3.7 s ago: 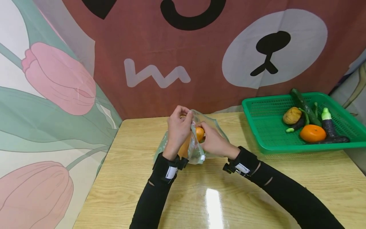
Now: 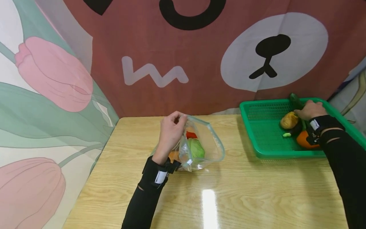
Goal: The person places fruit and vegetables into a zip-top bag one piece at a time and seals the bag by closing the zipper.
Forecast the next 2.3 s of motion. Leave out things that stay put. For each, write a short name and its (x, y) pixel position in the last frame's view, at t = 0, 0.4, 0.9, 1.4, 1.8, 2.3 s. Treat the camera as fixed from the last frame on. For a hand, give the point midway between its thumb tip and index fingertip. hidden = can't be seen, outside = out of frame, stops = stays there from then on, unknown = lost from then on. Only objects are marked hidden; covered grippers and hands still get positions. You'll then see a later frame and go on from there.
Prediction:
green cucumber: (298, 104) (298, 107) (299, 107) (304, 107) (305, 104) (292, 94)
right hand: (304, 109) (299, 109) (301, 106) (305, 99) (308, 91) (299, 88)

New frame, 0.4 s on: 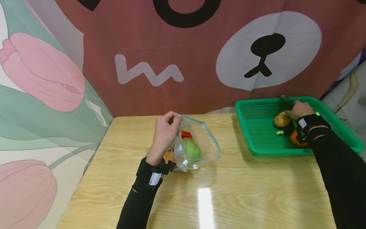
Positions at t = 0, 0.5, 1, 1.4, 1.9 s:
green cucumber: (292, 106) (293, 106) (298, 106) (299, 103) (287, 93)
right hand: (293, 108) (295, 105) (299, 98) (302, 90) (294, 87)

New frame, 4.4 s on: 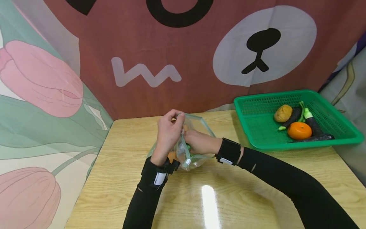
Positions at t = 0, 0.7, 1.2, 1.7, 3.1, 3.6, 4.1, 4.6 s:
dark eggplant with bright green cap: (312, 123) (312, 123) (312, 123) hidden hidden hidden (301, 113) hidden
right hand: (184, 150) (184, 148) (219, 126) (265, 106) unknown

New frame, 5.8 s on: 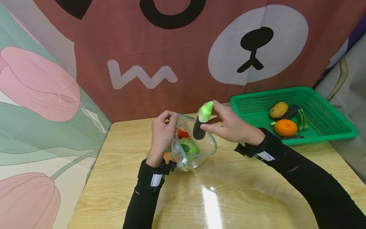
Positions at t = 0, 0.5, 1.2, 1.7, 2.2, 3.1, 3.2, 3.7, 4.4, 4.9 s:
dark eggplant with bright green cap: (201, 122) (185, 136) (181, 142) hidden hidden hidden hidden hidden hidden hidden
right hand: (202, 120) (186, 138) (183, 141) (182, 141) (180, 151) (216, 120) (228, 113) (253, 105) (271, 117) (281, 127)

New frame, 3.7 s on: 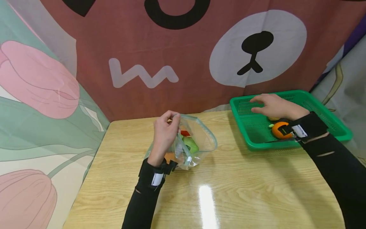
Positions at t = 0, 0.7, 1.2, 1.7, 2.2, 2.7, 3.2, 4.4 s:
round orange fruit: (283, 130) (283, 130) (280, 131) (272, 130) (263, 121) (253, 117) (230, 124) (191, 137)
right hand: (253, 107) (270, 118) (279, 129) (269, 126) (259, 118) (247, 112) (222, 122) (185, 138)

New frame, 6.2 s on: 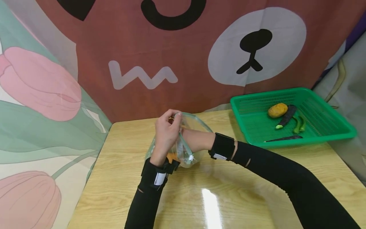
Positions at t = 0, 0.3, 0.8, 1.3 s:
right hand: (181, 148) (182, 140) (200, 126) (243, 100)

